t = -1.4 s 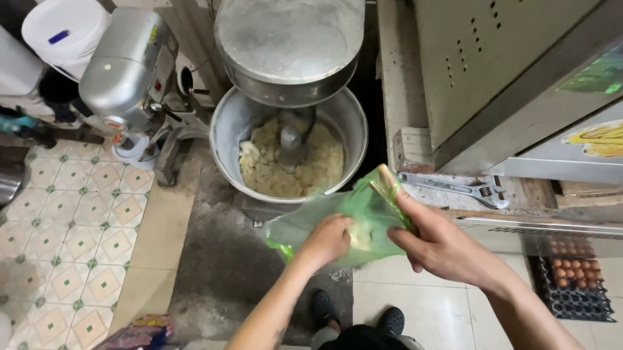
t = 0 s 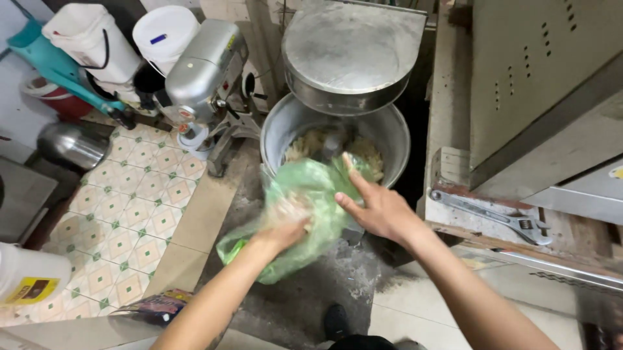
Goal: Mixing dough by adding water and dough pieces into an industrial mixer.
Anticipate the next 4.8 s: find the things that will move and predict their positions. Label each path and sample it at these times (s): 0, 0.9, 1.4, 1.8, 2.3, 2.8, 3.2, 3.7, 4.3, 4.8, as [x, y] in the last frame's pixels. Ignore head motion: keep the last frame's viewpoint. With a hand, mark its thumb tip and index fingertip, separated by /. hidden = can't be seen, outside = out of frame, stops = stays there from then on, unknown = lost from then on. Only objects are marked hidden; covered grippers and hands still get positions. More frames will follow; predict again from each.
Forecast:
green plastic bag: [297, 219] [311, 175] [309, 154] [311, 142] [327, 151] [324, 181] [317, 165] [332, 191] [375, 237] [401, 289]
bunch of pale dough strips: [294, 207] [321, 147] [322, 129] [317, 120] [307, 147] [294, 135] [277, 120] [275, 138] [248, 130] [289, 142]
left hand: [307, 210]/[304, 200] [322, 165]/[310, 146] [320, 152]/[299, 132] [313, 133]/[292, 126] [290, 144]/[300, 129] [258, 138]/[248, 142] [249, 123]/[255, 127] [246, 131]/[274, 145] [236, 135]/[248, 119] [300, 164]/[300, 160]
right hand: [332, 199]/[346, 174] [334, 168]/[336, 167] [336, 145]/[337, 135] [312, 141]/[335, 148] [391, 117]/[387, 123] [397, 149]/[392, 159] [361, 148]/[355, 157] [393, 172]/[387, 188] [428, 231]/[417, 240] [492, 304]/[465, 313]

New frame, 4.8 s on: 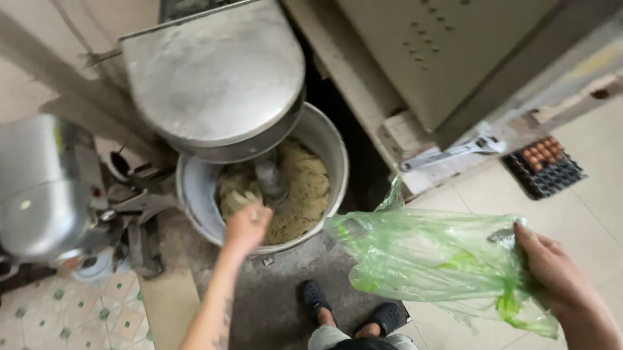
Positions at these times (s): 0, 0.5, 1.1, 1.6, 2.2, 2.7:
green plastic bag: [440, 261] [597, 291] outside outside outside outside
left hand: [268, 213]/[261, 207] [505, 241]/[504, 236] outside outside outside outside
right hand: [521, 226]/[502, 245] outside outside outside outside outside

